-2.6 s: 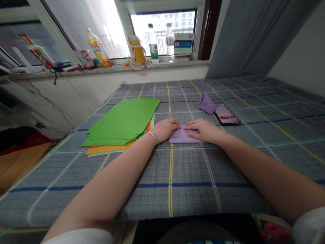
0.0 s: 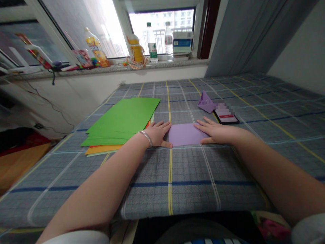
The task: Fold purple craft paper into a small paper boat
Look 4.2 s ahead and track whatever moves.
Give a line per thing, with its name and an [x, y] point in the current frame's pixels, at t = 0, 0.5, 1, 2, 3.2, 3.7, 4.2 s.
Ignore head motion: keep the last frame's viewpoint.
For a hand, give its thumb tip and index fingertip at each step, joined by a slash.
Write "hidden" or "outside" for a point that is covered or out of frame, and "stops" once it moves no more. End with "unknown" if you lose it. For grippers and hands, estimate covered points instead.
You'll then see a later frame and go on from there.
purple paper sheet: [186, 134] [187, 134] [189, 137] [187, 128] stops
left hand: [172, 148]/[173, 126] [172, 148]/[171, 126] [187, 147]/[188, 134] [186, 136]/[184, 135] [184, 130]/[184, 130] [185, 130]/[184, 131] [182, 129]/[181, 130]
right hand: [200, 143]/[194, 126] [203, 143]/[197, 126] [192, 146]/[187, 133] [192, 135]/[193, 136] [188, 132]/[185, 129] [186, 133]/[184, 132] [190, 132]/[183, 130]

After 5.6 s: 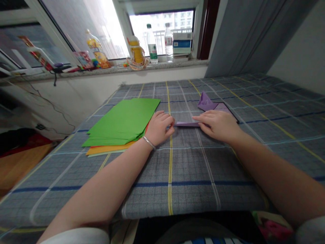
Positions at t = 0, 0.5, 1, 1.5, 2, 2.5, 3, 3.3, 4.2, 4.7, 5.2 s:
purple paper sheet: [186, 125] [187, 127] [189, 121] [185, 115] [188, 129] [186, 129] [188, 121] [192, 121] [191, 128] [190, 128] [186, 128]
left hand: [172, 126]/[173, 127] [185, 132]/[183, 131] [174, 121]/[175, 122] [168, 115]/[168, 119] [175, 128]/[174, 115] [176, 126]/[175, 119] [173, 119]/[176, 116] [178, 129]/[188, 128] [183, 138]/[186, 135] [179, 132]/[175, 134] [176, 128]/[174, 128]
right hand: [200, 123]/[194, 119] [193, 128]/[191, 127] [206, 119]/[204, 117] [207, 114]/[207, 114] [196, 129]/[196, 119] [197, 128]/[196, 118] [205, 116]/[204, 115] [206, 120]/[205, 119] [202, 128]/[199, 120] [204, 133]/[206, 129] [199, 137]/[191, 130]

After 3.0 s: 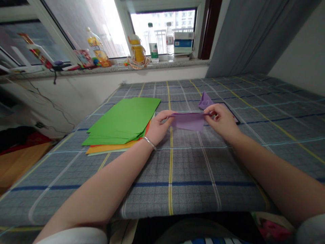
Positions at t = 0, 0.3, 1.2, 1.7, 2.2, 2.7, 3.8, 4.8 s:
purple paper sheet: [189, 121] [192, 121] [191, 128] [190, 128] [187, 128] [186, 124] stops
left hand: [173, 118]/[177, 116] [179, 129]/[188, 128] [183, 138]/[187, 135] [179, 132]/[176, 133] [177, 127]/[175, 128] [175, 123]/[174, 124] [179, 133]/[177, 128] [178, 136]/[176, 131]
right hand: [206, 116]/[205, 115] [207, 120]/[206, 119] [203, 128]/[200, 120] [204, 133]/[206, 129] [200, 137]/[191, 130] [197, 148]/[185, 135] [191, 137]/[191, 140] [191, 128]/[193, 127]

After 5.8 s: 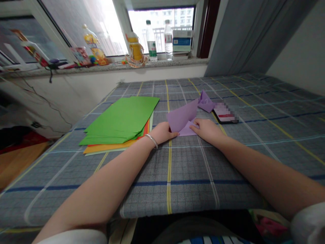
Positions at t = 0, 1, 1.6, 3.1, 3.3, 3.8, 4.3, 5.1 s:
purple paper sheet: [185, 122] [184, 122] [185, 121] [183, 123] [183, 123] [184, 123] [185, 124] [186, 129]
left hand: [178, 134]/[176, 131] [176, 135]/[174, 132] [176, 129]/[173, 136] [185, 136]/[188, 129] [186, 136]/[189, 128] [189, 137]/[188, 128] [188, 141]/[187, 128] [181, 144]/[186, 128]
right hand: [191, 126]/[194, 128] [191, 126]/[196, 128] [192, 127]/[197, 129] [192, 129]/[196, 129] [192, 129]/[196, 129] [192, 129]/[195, 128] [188, 137]/[192, 127] [193, 140]/[199, 127]

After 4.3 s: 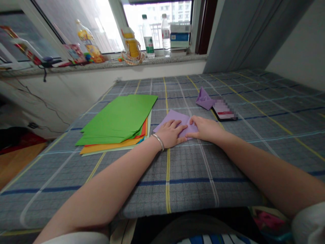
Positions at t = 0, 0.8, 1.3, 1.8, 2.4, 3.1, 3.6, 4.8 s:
purple paper sheet: [183, 122] [185, 127] [186, 127] [185, 127] [186, 125] [181, 119] [182, 119] [181, 115]
left hand: [187, 139]/[186, 126] [180, 143]/[185, 126] [179, 143]/[185, 124] [176, 143]/[183, 127] [183, 143]/[188, 129] [186, 132]/[184, 132] [182, 126]/[180, 128] [173, 117]/[173, 119]
right hand: [187, 136]/[191, 125] [192, 138]/[198, 125] [200, 135]/[212, 130] [208, 134]/[218, 131] [200, 123]/[205, 123] [189, 131]/[189, 132] [191, 128]/[191, 129] [196, 120]/[193, 114]

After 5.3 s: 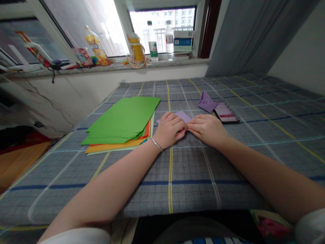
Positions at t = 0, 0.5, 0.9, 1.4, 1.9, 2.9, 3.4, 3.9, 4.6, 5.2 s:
purple paper sheet: [184, 118] [184, 119] [185, 119] [185, 118] [185, 119] [181, 121] [180, 110] [182, 113] [188, 130] [186, 129]
left hand: [185, 128]/[184, 130] [179, 126]/[179, 128] [179, 125]/[179, 127] [175, 124]/[175, 126] [184, 132]/[185, 121] [179, 131]/[181, 127] [178, 117]/[181, 119] [174, 115]/[177, 114] [171, 127]/[170, 120] [170, 124]/[166, 108]
right hand: [188, 130]/[186, 130] [192, 127]/[187, 127] [195, 125]/[190, 126] [201, 121]/[194, 121] [196, 124]/[191, 124] [195, 126]/[189, 123] [194, 123]/[202, 104] [196, 119]/[193, 117] [202, 133]/[200, 126] [206, 132]/[195, 127]

